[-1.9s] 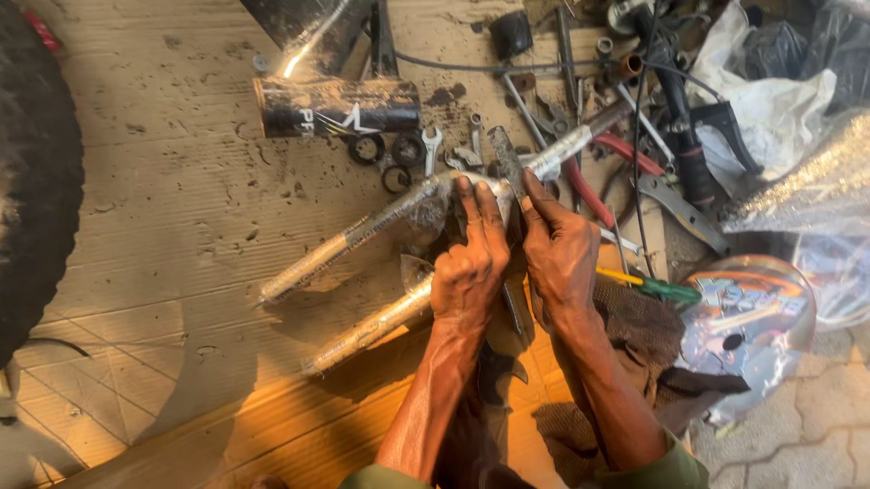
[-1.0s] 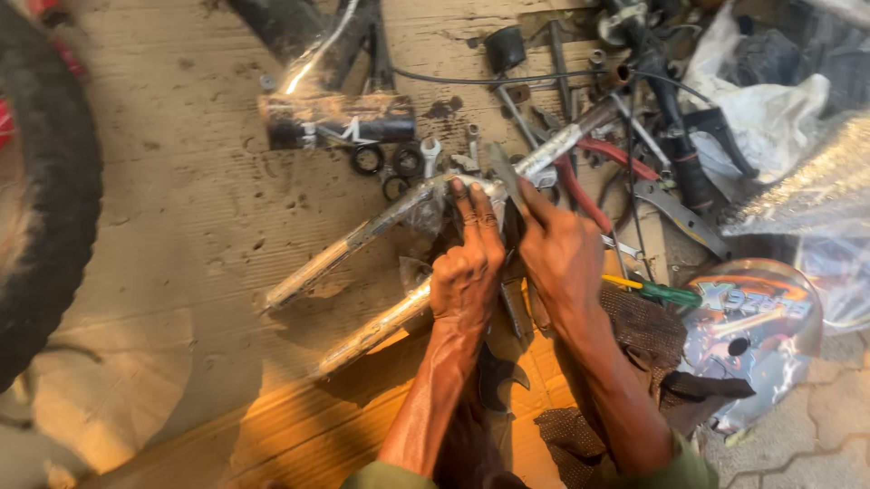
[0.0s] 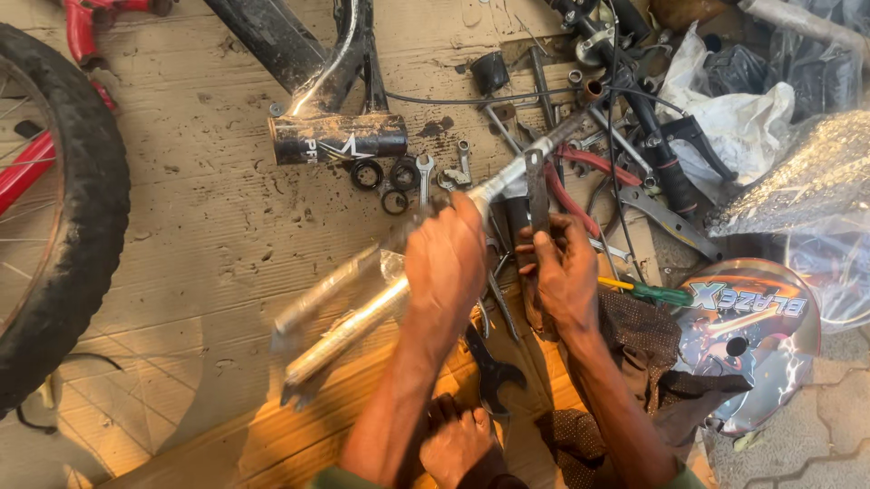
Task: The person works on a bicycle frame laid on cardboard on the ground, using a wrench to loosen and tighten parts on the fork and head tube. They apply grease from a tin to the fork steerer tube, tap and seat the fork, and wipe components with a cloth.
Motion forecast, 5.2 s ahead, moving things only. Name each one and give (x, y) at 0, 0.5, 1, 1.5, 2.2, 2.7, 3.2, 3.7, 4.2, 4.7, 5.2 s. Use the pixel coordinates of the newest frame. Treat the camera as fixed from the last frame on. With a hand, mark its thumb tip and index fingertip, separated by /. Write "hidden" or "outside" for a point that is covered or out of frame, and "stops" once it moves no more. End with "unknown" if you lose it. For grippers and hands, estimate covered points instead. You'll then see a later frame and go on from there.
silver bicycle fork: (442, 234) (427, 227) (430, 225) (432, 219) (429, 222) (433, 216) (429, 224) (427, 223) (419, 216) (419, 212) (416, 225)
flat metal file: (541, 228) (503, 224) (505, 219) (503, 222) (504, 218) (507, 218) (499, 220) (512, 232) (519, 259) (513, 251) (533, 351)
left hand: (473, 220)/(457, 197) (453, 229)/(446, 217) (454, 211)/(447, 216) (454, 207)/(453, 207) (452, 208)/(451, 210) (453, 188)/(450, 200) (449, 205)/(447, 208) (449, 212)/(444, 210) (444, 214)/(436, 200) (443, 224)/(442, 206) (461, 218)/(436, 202)
right hand: (537, 232)/(535, 217) (495, 216)/(500, 190) (499, 212)/(501, 188) (501, 197)/(498, 174) (496, 197)/(492, 177) (498, 191)/(494, 172) (494, 194)/(488, 173) (501, 205)/(499, 180) (505, 242)/(504, 217) (496, 235)/(498, 206) (496, 351)/(501, 326)

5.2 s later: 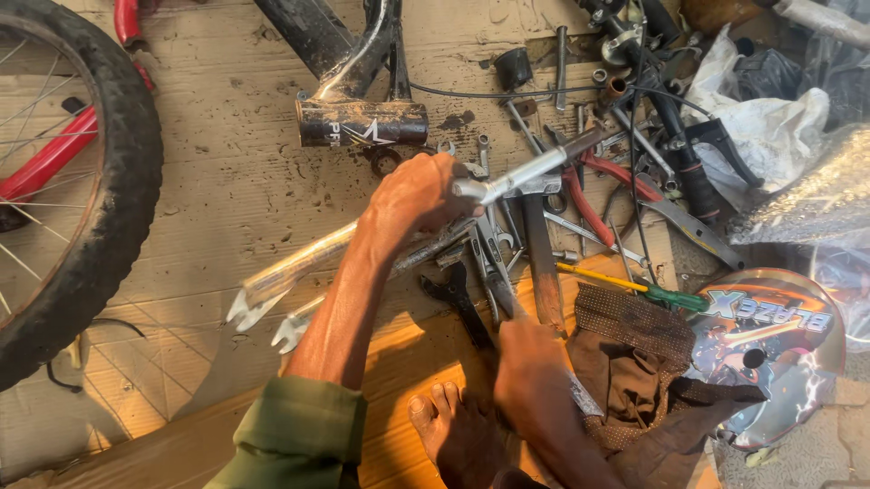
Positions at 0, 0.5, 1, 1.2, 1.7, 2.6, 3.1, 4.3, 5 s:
silver bicycle fork: (435, 217) (406, 238) (459, 219) (449, 216) (385, 256) (376, 264) (364, 263) (330, 256) (355, 183)
large black double-ended wrench: (476, 330) (487, 342) (612, 266) (598, 258) (468, 270) (496, 339) (441, 385) (422, 288) (325, 309)
left hand: (480, 213)/(456, 197) (433, 204)/(428, 204) (499, 215)/(486, 201) (508, 217)/(473, 199) (402, 240)/(397, 247) (405, 246)/(387, 246) (390, 259)/(379, 236) (366, 247)/(341, 222) (326, 192)/(319, 136)
right hand: (507, 347)/(513, 322) (505, 341)/(509, 321) (600, 254)/(606, 229) (583, 249)/(594, 207) (500, 262)/(498, 205) (530, 264)/(535, 205) (498, 269)/(501, 199) (500, 241)/(503, 201) (434, 213)/(434, 198)

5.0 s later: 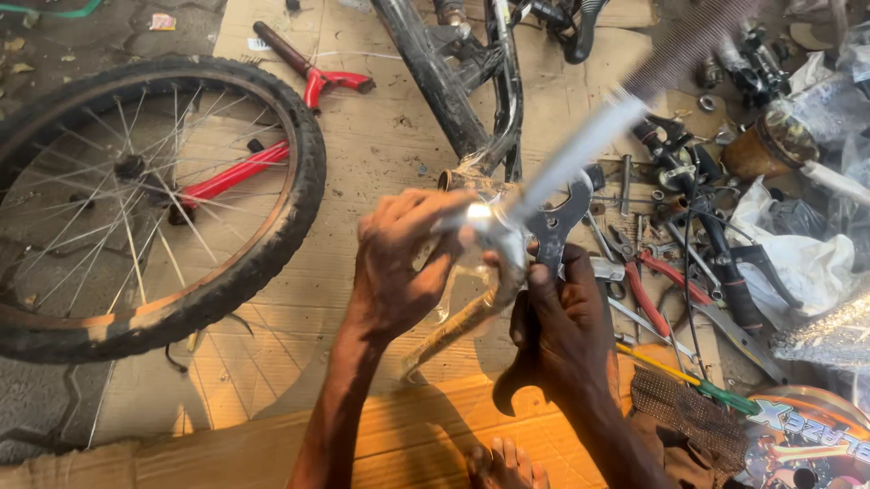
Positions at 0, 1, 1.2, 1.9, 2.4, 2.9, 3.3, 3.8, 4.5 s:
silver bicycle fork: (492, 234) (478, 240) (481, 254) (463, 262) (461, 272) (462, 281) (461, 281) (447, 284) (441, 277)
large black double-ended wrench: (544, 288) (656, 292) (565, 282) (632, 290) (646, 305) (667, 314) (588, 297) (625, 286) (533, 288)
left hand: (469, 237)/(474, 197) (498, 267)/(462, 206) (495, 281)/(469, 218) (475, 274)/(452, 223) (477, 280)/(452, 229) (497, 289)/(468, 280) (492, 287)/(467, 287) (482, 281)/(459, 265) (469, 278)/(448, 278)
right hand: (539, 268)/(534, 260) (647, 298)/(653, 285) (566, 290)/(577, 273) (620, 298)/(617, 292) (617, 305)/(612, 304) (637, 322)/(632, 310) (576, 316)/(578, 306) (585, 342)/(611, 316) (538, 296)/(548, 308)

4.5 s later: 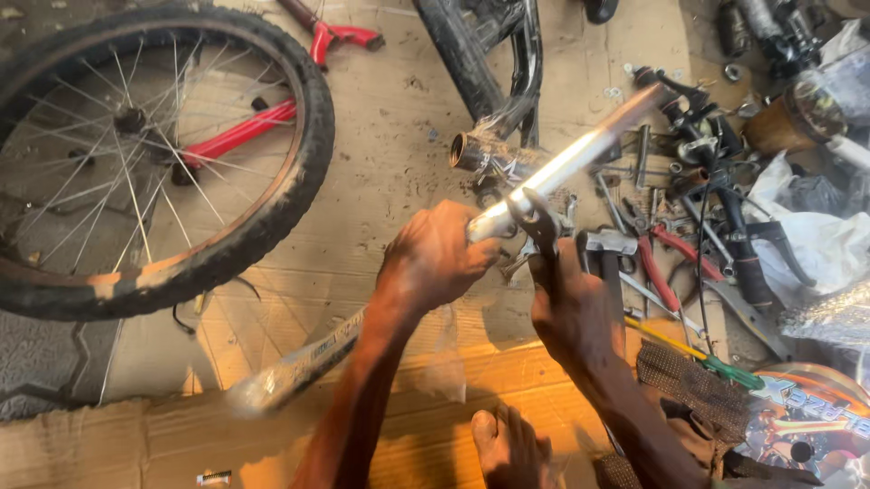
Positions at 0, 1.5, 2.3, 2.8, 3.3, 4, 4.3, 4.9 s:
silver bicycle fork: (455, 244) (449, 129) (495, 128) (500, 131) (511, 151) (495, 127) (497, 125) (486, 85)
large black double-ended wrench: (551, 258) (538, 357) (538, 357) (538, 357) (538, 357) (538, 357) (538, 357) (540, 339)
small metal bearing race ring: hidden (521, 212) (666, 251) hidden hidden (509, 87) (503, 106) (495, 54)
left hand: (484, 246)/(462, 246) (491, 118)/(449, 108) (506, 137)/(515, 104) (504, 155)/(527, 104) (527, 164)/(535, 121) (499, 149)/(493, 73) (551, 133)/(552, 35) (506, 99)/(502, 26)
right hand: (553, 267)/(562, 279) (518, 213)/(527, 186) (644, 239)/(651, 236) unknown

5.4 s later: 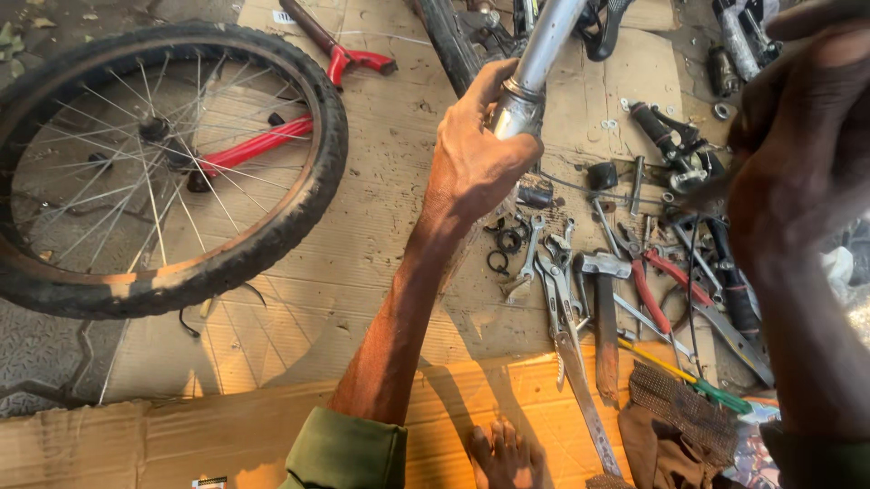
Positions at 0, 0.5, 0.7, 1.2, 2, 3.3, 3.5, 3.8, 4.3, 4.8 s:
silver bicycle fork: (513, 122) (515, 120) (510, 118) (505, 116) (467, 142) (447, 130) (460, 127) (495, 127) (504, 119) (535, 126)
large black double-ended wrench: (775, 122) (729, 95) (635, 129) (626, 125) (621, 134) (551, 110) (605, 87) (622, 91) (655, 93) (617, 114)
small metal bearing race ring: (522, 92) (526, 93) (521, 91) (517, 90) (482, 117) (453, 103) (467, 102) (504, 103) (510, 93) (544, 96)
left hand: (530, 140)/(520, 62) (524, 148)/(523, 68) (519, 139)/(527, 61) (514, 146)/(523, 61) (497, 153)/(503, 98) (457, 150)/(472, 95) (480, 150)/(493, 98) (506, 157)/(521, 84) (531, 133)/(516, 84) (568, 141)/(545, 90)
right hand: (634, 110)/(645, 116) (657, 113)/(646, 123) (620, 128)/(624, 133) (605, 128)/(609, 130) (636, 85)/(597, 94) (550, 104)/(542, 92) (581, 82)/(563, 78) (603, 76)/(584, 92) (630, 92)/(625, 88) (637, 91)/(625, 109)

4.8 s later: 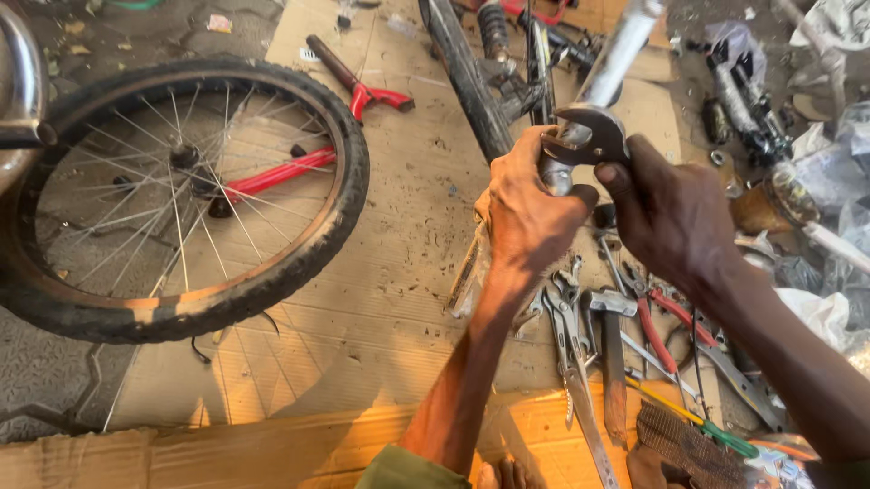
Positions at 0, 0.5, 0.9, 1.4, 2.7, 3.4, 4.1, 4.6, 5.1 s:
silver bicycle fork: (555, 174) (540, 181) (510, 175) (474, 172) (506, 174) (562, 205) (532, 201) (515, 196) (521, 194)
large black double-ended wrench: (646, 177) (667, 191) (622, 187) (644, 174) (602, 168) (720, 215) (705, 207) (701, 196) (643, 206)
small metal bearing race ring: (564, 148) (559, 160) (515, 155) (481, 146) (516, 149) (583, 186) (542, 181) (523, 177) (529, 174)
left hand: (587, 190)/(565, 142) (567, 203)/(572, 144) (515, 185)/(526, 128) (505, 184)/(505, 147) (538, 188)/(524, 134) (575, 235)/(584, 166) (543, 221)/(566, 169) (525, 217)/(546, 163) (530, 218)/(553, 164)
right hand: (654, 150)/(641, 163) (639, 168)/(631, 179) (641, 155)/(602, 137) (629, 153)/(604, 164) (587, 156)/(594, 140) (687, 190)/(660, 195) (699, 195)/(679, 202) (644, 190)/(612, 192) (587, 196)/(576, 192)

